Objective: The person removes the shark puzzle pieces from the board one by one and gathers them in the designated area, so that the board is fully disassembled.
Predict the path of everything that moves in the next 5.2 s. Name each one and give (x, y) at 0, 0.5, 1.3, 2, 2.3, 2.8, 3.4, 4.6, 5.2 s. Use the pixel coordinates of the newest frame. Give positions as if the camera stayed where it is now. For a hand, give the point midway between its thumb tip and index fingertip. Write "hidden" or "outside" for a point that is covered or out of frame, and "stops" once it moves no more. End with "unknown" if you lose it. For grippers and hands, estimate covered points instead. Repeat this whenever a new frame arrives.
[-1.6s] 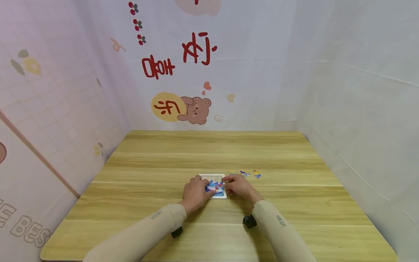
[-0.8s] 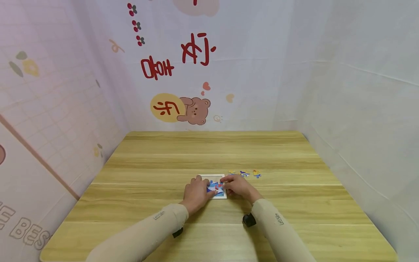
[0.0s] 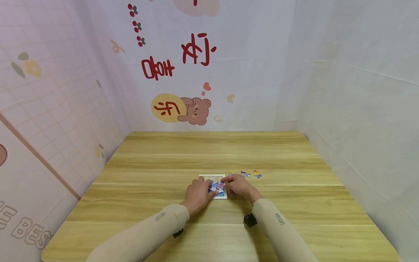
pink and blue puzzle piece: (220, 186) (220, 185) (218, 185) (226, 181) (234, 180) (234, 182) (234, 183) hidden hidden
right hand: (222, 186) (221, 186) (221, 186) (228, 181) (236, 183) (236, 185) (236, 186) (227, 183) (215, 187)

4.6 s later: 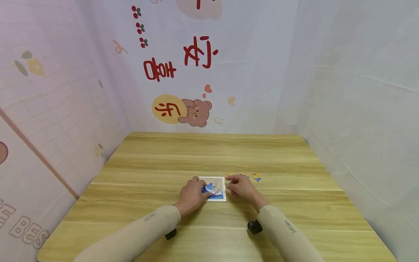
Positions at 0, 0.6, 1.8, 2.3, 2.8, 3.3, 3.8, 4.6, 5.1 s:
light blue and white puzzle piece: (211, 188) (211, 188) (209, 186) (208, 185) (219, 180) (241, 183) (245, 185) stops
right hand: (226, 185) (214, 189) (211, 187) (210, 186) (221, 182) (244, 183) (248, 186) (249, 186) (244, 186)

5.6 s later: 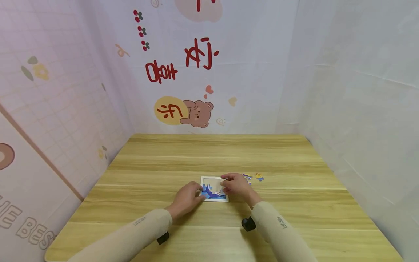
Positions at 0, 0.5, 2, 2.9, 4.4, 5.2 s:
blue puzzle piece with white streak: (206, 188) (206, 188) (206, 187) (206, 188) (207, 184) (228, 179)
right hand: (221, 182) (211, 187) (209, 188) (209, 188) (212, 185) (233, 180)

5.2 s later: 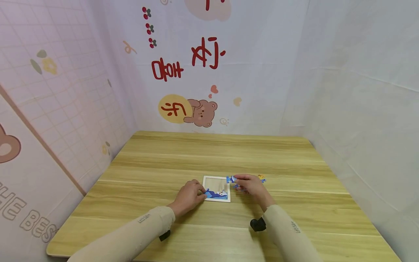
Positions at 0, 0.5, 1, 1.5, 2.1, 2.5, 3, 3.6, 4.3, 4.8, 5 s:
blue puzzle piece with white streak: (231, 180) (258, 182) (263, 187) stops
white and blue shark face corner puzzle piece: (223, 195) (223, 195) (223, 195) (223, 195) (223, 195) (223, 195) (223, 195) (222, 194) (222, 193) (229, 194) (234, 196)
left hand: (205, 198) (204, 198) (204, 198) (205, 198) (210, 196) (215, 197) stops
right hand: (235, 180) (262, 184) (268, 188) (269, 188) (247, 186) (226, 192) (223, 195) (223, 194) (222, 194) (230, 195) (235, 197)

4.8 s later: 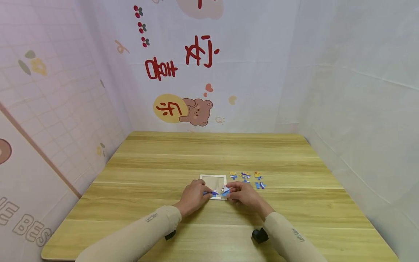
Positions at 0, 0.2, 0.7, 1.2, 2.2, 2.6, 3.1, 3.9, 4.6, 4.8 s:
white and blue shark face corner puzzle piece: (226, 192) (231, 194) (236, 195) (236, 196) hidden hidden hidden hidden hidden hidden
left hand: (212, 196) (211, 196) (211, 197) (212, 196) (205, 193) stops
right hand: (226, 193) (232, 195) (237, 198) (238, 199) (223, 194) (214, 195) (214, 197) (214, 194) (217, 192) (219, 190)

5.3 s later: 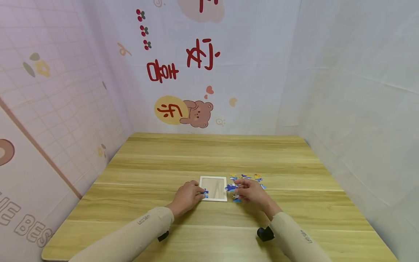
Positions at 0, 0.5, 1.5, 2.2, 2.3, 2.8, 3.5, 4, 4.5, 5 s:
dark blue puzzle piece: (232, 188) (247, 194) stops
right hand: (234, 189) (251, 196) (253, 198) (230, 192) (224, 191) (207, 192) stops

